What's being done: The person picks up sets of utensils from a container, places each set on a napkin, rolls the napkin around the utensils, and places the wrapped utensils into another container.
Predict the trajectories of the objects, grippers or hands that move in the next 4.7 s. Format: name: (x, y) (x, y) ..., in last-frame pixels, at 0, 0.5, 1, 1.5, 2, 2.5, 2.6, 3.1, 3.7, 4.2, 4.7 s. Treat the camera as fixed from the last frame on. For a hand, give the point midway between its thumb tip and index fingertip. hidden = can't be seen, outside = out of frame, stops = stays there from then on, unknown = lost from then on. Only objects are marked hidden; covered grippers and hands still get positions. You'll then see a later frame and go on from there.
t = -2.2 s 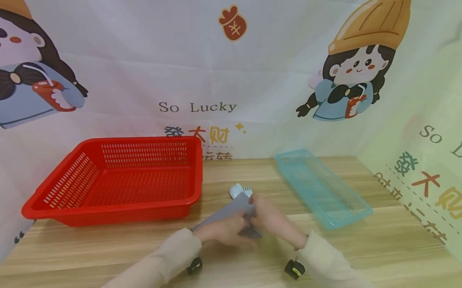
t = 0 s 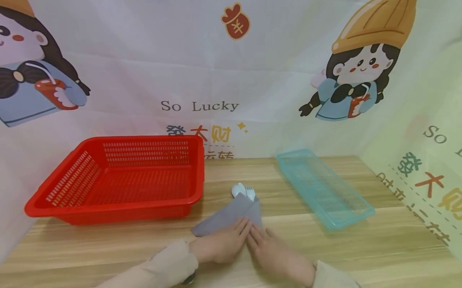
left hand: (238, 230) (235, 235) (236, 234) (229, 234) (229, 231) (228, 230) (228, 230) (228, 229) (229, 234) (228, 236) (227, 228)
right hand: (242, 237) (251, 238) (250, 228) (251, 228) (254, 228) (250, 224) (246, 222) (239, 223) (240, 224) unknown

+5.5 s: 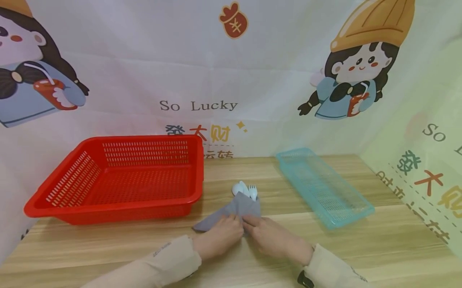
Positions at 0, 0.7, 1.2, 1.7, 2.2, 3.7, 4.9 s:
left hand: (230, 223) (230, 221) (233, 220) (235, 221) (238, 222) (238, 222) (242, 224)
right hand: (241, 223) (241, 223) (242, 223) (245, 223) (247, 219) (246, 214) (254, 221)

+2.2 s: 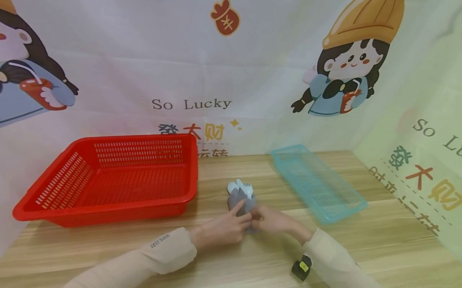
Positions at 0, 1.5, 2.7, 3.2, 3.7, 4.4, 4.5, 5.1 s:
gray napkin with pale blue utensils: (243, 205) (243, 206) (246, 208) (247, 208) (247, 209) (245, 211) (245, 210) (246, 196)
left hand: (234, 220) (233, 220) (237, 222) (239, 222) (235, 211) (232, 217) (231, 217) (234, 204)
right hand: (242, 217) (241, 213) (249, 219) (248, 214) (248, 213) (245, 216) (245, 214) (242, 202)

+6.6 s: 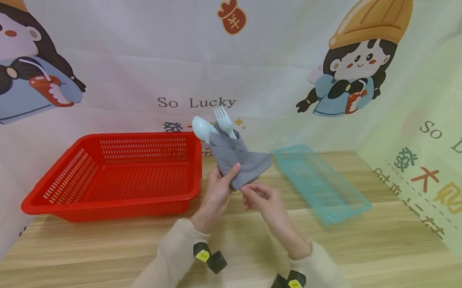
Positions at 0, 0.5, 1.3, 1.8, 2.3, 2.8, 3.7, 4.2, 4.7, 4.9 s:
gray napkin with pale blue utensils: (233, 157) (233, 157) (240, 160) (241, 162) (241, 163) (238, 166) (238, 166) (232, 160) stops
left hand: (233, 160) (233, 162) (239, 167) (240, 169) (241, 171) (237, 174) (236, 174) (231, 169) stops
right hand: (237, 187) (231, 189) (233, 186) (235, 184) (243, 179) (248, 180) (253, 178) (227, 189) (240, 184) (243, 180)

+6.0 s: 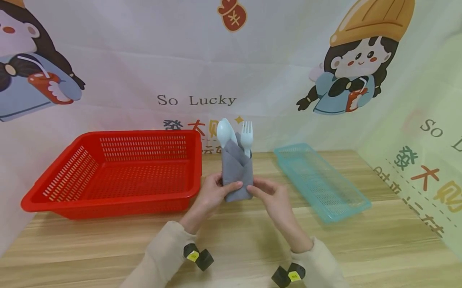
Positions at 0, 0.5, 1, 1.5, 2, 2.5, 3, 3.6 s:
gray napkin with pale blue utensils: (237, 166) (238, 166) (238, 165) (236, 169) (239, 172) (241, 172) (237, 175) (231, 180)
left hand: (234, 174) (234, 174) (233, 174) (231, 178) (234, 180) (235, 181) (231, 182) (223, 183)
right hand: (242, 180) (243, 181) (242, 181) (237, 193) (231, 197) (230, 197) (241, 188) (235, 186)

